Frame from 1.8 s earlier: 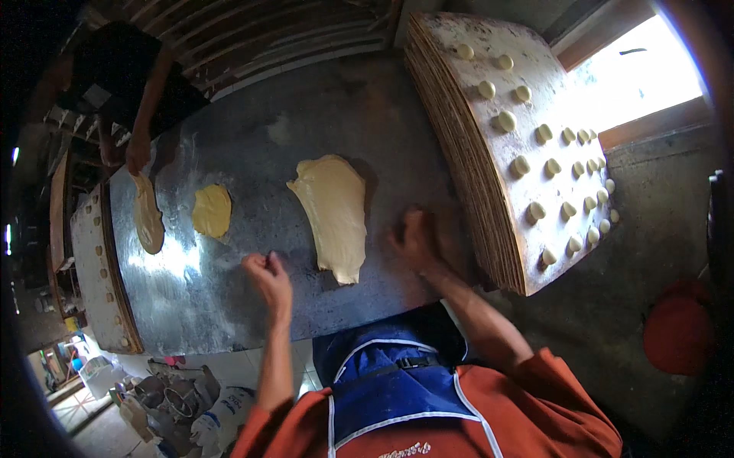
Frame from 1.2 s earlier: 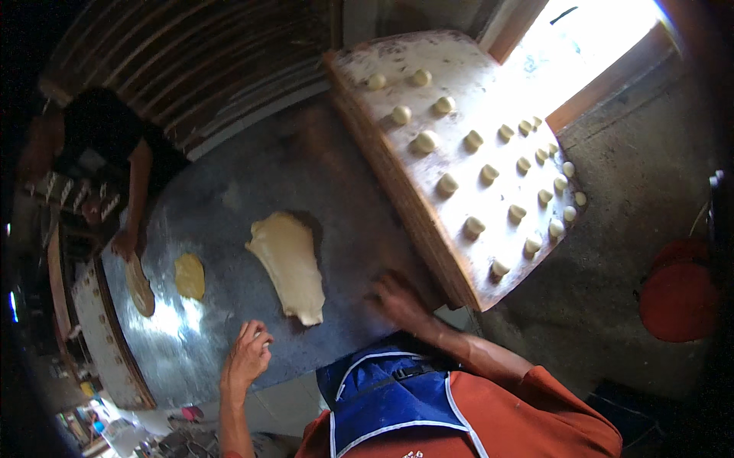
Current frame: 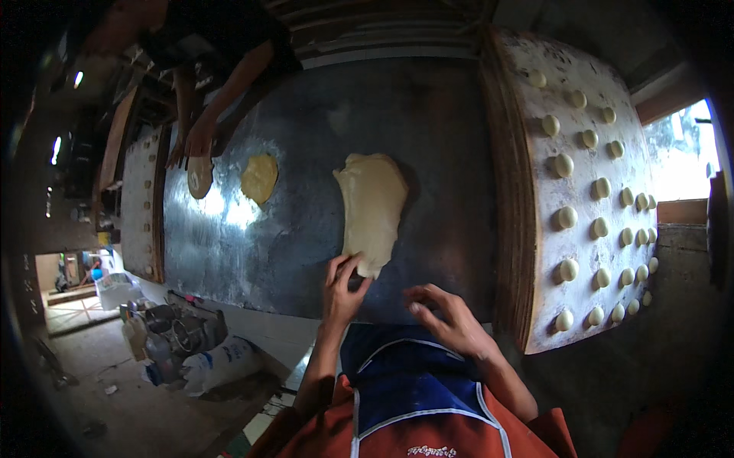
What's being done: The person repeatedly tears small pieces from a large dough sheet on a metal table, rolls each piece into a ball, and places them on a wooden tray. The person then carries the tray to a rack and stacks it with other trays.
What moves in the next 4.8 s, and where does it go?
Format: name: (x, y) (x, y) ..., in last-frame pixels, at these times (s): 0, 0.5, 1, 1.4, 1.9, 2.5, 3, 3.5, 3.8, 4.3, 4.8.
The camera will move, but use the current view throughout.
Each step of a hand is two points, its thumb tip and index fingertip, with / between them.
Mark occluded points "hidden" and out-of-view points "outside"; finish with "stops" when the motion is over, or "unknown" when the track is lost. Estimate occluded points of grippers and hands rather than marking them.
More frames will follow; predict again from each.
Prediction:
dough ball: hidden hidden hidden (297, 299) (303, 240) (301, 265) (293, 276) (585, 128) (626, 125) stops
dough ball: hidden hidden (338, 257) (422, 306) (440, 246) (462, 266) (431, 285) (541, 253) (658, 171) (636, 165) (636, 165)
left hand: (365, 275)/(358, 259) (378, 260)/(392, 276) (368, 291)/(367, 288) (310, 301)/(309, 294) (315, 234)/(303, 232) (318, 263)/(304, 256) (302, 277)/(296, 267) (570, 138)/(611, 106) (625, 130)/(640, 102) (345, 217)/(341, 197) (371, 284)/(388, 289)
right hand: (413, 309)/(408, 291) (375, 289)/(382, 294) (324, 271)/(320, 257) (412, 303)/(412, 283) (414, 253)/(423, 244) (426, 265)/(437, 258) (424, 281)/(430, 277) (561, 262)/(587, 240) (657, 156)/(695, 156) (433, 324)/(431, 290) (383, 308)/(395, 301)

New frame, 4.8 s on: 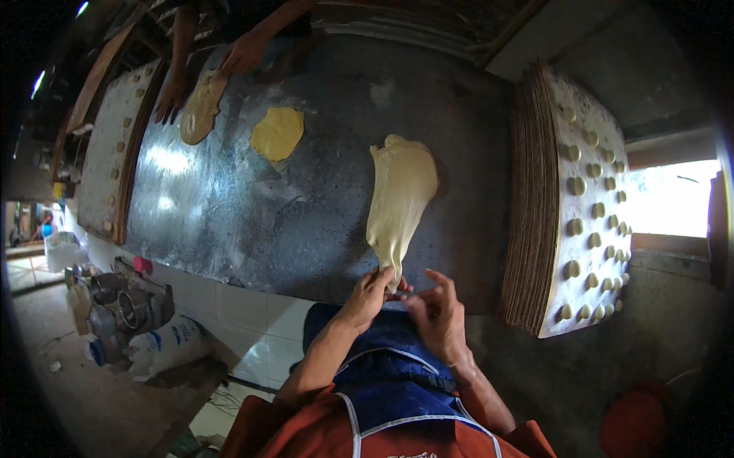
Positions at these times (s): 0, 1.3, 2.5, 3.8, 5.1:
dough ball: hidden hidden (316, 217) (633, 185) (628, 179)
dough ball: hidden hidden (442, 247) (629, 207) (629, 207)
left hand: (391, 268)/(403, 275) (380, 257)/(379, 244) (326, 220)/(320, 215) (623, 189)/(642, 179) (397, 243)/(399, 257)
right hand: (414, 292)/(420, 287) (436, 264)/(449, 242) (437, 249)/(444, 245) (631, 214)/(654, 209) (385, 298)/(389, 299)

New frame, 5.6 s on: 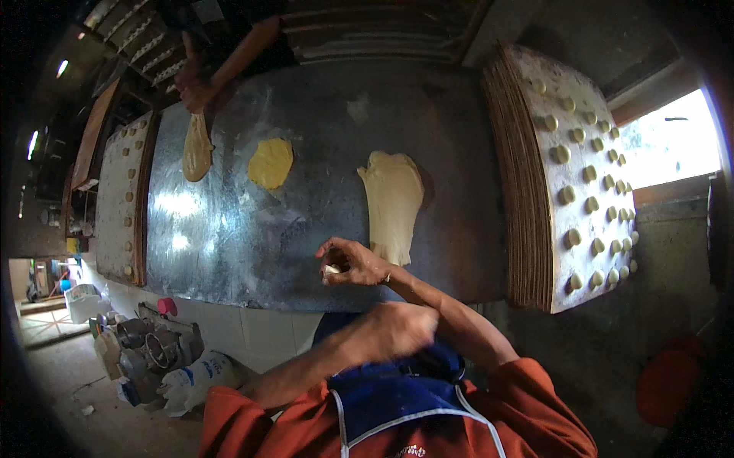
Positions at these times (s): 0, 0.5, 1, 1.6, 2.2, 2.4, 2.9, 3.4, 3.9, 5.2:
dough ball: hidden (339, 233) (340, 267) (336, 270) (350, 224) (505, 65) (530, 60) stops
dough ball: (331, 269) (432, 238) (447, 271) (429, 265) (452, 270) (552, 167) (554, 70) stops
left hand: (421, 328)/(413, 326) (355, 233)/(340, 226) (346, 265)/(336, 259) (344, 262)/(339, 263) (344, 244)/(360, 235) (492, 77)/(514, 52) (485, 69)/(481, 28) (396, 268)/(394, 254) (405, 255)/(417, 269) (344, 240)/(330, 235)
right hand: (327, 282)/(314, 256) (420, 235)/(427, 218) (435, 265)/(445, 256) (421, 253)/(432, 244) (451, 276)/(452, 263) (559, 169)/(570, 143) (570, 78)/(611, 59) (450, 270)/(442, 263) (402, 288)/(410, 292) (410, 247)/(420, 232)

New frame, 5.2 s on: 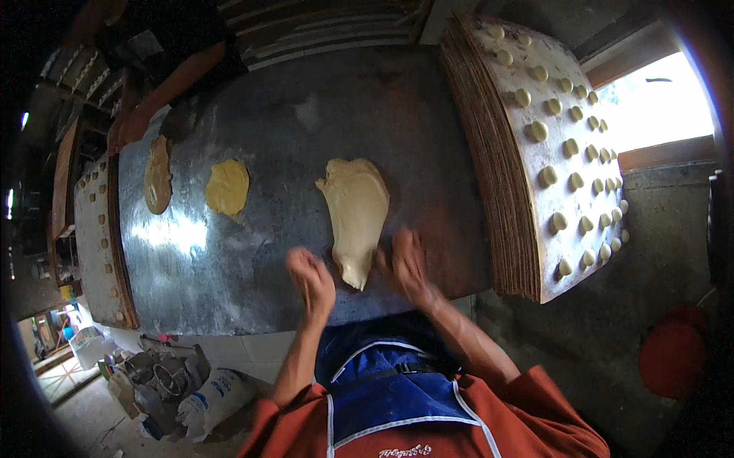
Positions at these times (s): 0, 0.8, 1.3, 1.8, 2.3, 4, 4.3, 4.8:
dough ball: (307, 266) (305, 284) (294, 257) (290, 292) (579, 35) (546, 48) stops
dough ball: (401, 250) (432, 264) (421, 234) (446, 253) (625, 91) (561, 55) stops
dough ball: hidden hidden hidden hidden hidden hidden (406, 340) (358, 264)
left hand: (317, 250)/(302, 247) (314, 280)/(302, 277) (302, 251)/(292, 249) (293, 298)/(295, 287) (570, 44)/(585, 13) (373, 263)/(393, 281) (373, 259)/(384, 272) (385, 331)/(383, 327)
right hand: (386, 248)/(395, 231) (414, 265)/(422, 245) (409, 236)/(419, 225) (430, 259)/(436, 252) (622, 92)/(651, 68) (385, 296)/(393, 299) (387, 360)/(374, 347) (349, 283)/(350, 277)

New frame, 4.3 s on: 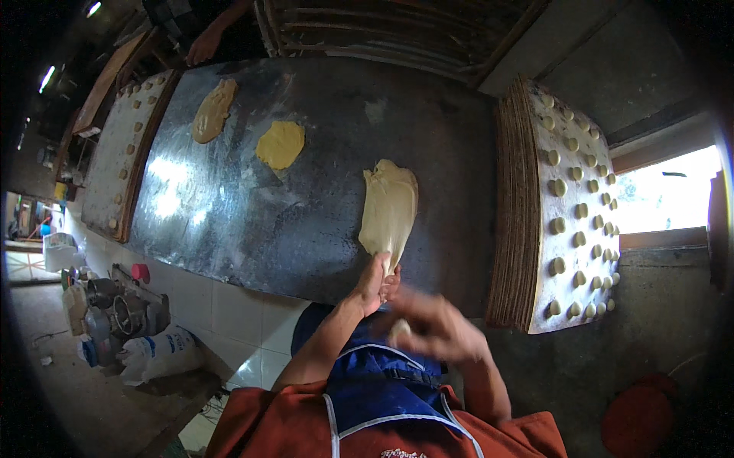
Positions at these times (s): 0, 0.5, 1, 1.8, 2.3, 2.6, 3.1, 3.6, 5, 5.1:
floured wooden tray: (575, 204) (575, 204) (575, 204) (575, 204) (575, 204) (575, 204) (575, 204) (557, 220) (557, 202) (554, 203)
dough ball: hidden hidden (328, 248) (302, 220) (306, 245) (340, 224) (438, 225) (438, 225) (438, 225) hidden
dough ball: (399, 332) (369, 258) (414, 292) (446, 257) (432, 285) (439, 289) (658, 157) (623, 138) stops
left hand: (389, 253)/(395, 268) (395, 305)/(391, 304) (327, 243)/(315, 237) (309, 233)/(302, 228) (306, 246)/(299, 237) (335, 225)/(326, 210) (454, 235)/(442, 217) (517, 286)/(513, 263) (539, 328)/(524, 292) (539, 333)/(521, 300)
right hand: (391, 330)/(381, 317) (361, 266)/(364, 261) (406, 278)/(419, 270) (432, 263)/(438, 258) (426, 278)/(432, 275) (456, 293)/(456, 287) (640, 137)/(658, 140) (604, 216)/(600, 217) (590, 171)/(583, 167) (587, 167)/(580, 162)

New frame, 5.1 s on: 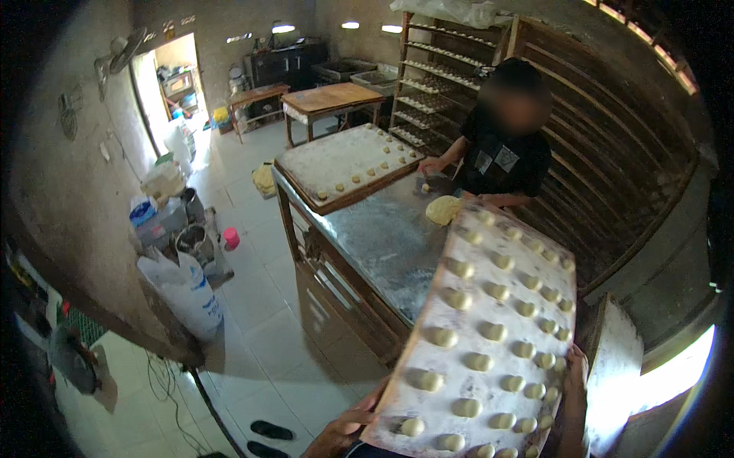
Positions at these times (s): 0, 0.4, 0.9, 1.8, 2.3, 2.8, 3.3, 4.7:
floured wooden tray: (491, 338) (488, 335) (469, 347) (500, 347) (515, 338) (508, 348) (535, 368) hidden
left hand: (373, 403)/(391, 380) (399, 438)/(397, 407) outside/(406, 438) (349, 396)/(371, 361) (372, 366)/(408, 333) (399, 354)/(430, 328) (467, 319)/(484, 306) (142, 429)/(144, 428)
right hand: (568, 341)/(563, 335) (556, 324)/(551, 320) (542, 330)/(528, 321) (444, 455)/(476, 437) (463, 436)/(481, 424) (472, 428)/(481, 421) (539, 412)/(542, 408) (167, 354)/(171, 355)

